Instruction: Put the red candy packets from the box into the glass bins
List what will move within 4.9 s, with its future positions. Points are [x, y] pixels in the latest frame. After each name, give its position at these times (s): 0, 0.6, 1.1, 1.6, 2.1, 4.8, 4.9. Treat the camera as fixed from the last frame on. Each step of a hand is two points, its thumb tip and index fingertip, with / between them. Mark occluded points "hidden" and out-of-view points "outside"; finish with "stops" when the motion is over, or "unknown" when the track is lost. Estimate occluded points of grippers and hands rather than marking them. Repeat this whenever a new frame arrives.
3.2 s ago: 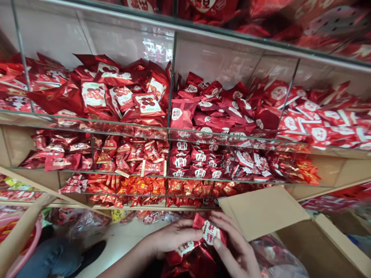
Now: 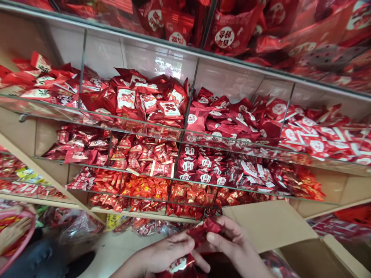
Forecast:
dark red candy packet with white label: [204, 232] [200, 248] [204, 236] [215, 203] hidden hidden hidden
dark red candy packet with white label: [179, 265] [179, 268] [181, 263] [183, 258] [181, 253] [183, 234] [184, 234]
left hand: [195, 241]/[207, 243] [198, 246]/[207, 243] [201, 240]/[214, 246] [199, 235]/[211, 245] [194, 234]/[204, 242] [196, 243]/[199, 227] [197, 240]/[200, 225]
right hand: [209, 237]/[209, 236] [208, 238]/[205, 215] [209, 230]/[208, 215] [214, 209]/[211, 192] [222, 154]/[215, 148] [217, 237]/[216, 231] [215, 240]/[215, 233]

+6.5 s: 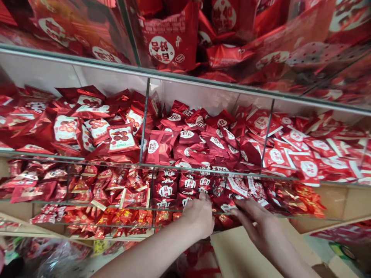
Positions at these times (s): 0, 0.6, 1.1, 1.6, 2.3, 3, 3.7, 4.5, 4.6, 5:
dark red candy packet with white label: [228, 207] hidden hidden hidden [203, 186] [203, 186] [203, 186] [203, 186] [203, 186] hidden
dark red candy packet with white label: hidden hidden hidden hidden hidden [168, 254] [173, 239] [180, 235] [184, 232] [192, 215]
left hand: [214, 216]/[210, 199] [212, 226]/[208, 208] [209, 228]/[209, 204] [211, 230]/[207, 206] [209, 250]/[209, 224] [171, 233]/[169, 230] [174, 233]/[171, 225] [180, 237]/[184, 231] [181, 236]/[185, 234] [181, 254]/[182, 244]
right hand: [235, 210]/[231, 205] [211, 191]/[207, 194] [211, 192]/[205, 192] [209, 192]/[205, 195] [218, 206]/[206, 199] [177, 267]/[175, 231] [180, 244]/[183, 245] [186, 235]/[184, 233] [185, 240]/[185, 230] [215, 190]/[204, 184]

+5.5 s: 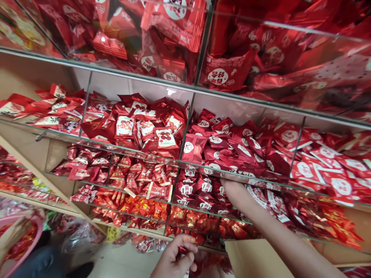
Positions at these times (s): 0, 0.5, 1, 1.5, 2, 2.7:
dark red candy packet with white label: [219, 201] [224, 192] [225, 189] stops
dark red candy packet with white label: [184, 263] [190, 237] [201, 224] [200, 233] [211, 241] [221, 218]
left hand: [195, 253]/[193, 244] [193, 232]/[186, 214] [200, 213]/[194, 200] [203, 237]/[201, 201] [211, 243]/[210, 228] [216, 211]/[218, 203]
right hand: [229, 182]/[220, 177] [230, 190]/[222, 187] [203, 231]/[205, 232] unknown

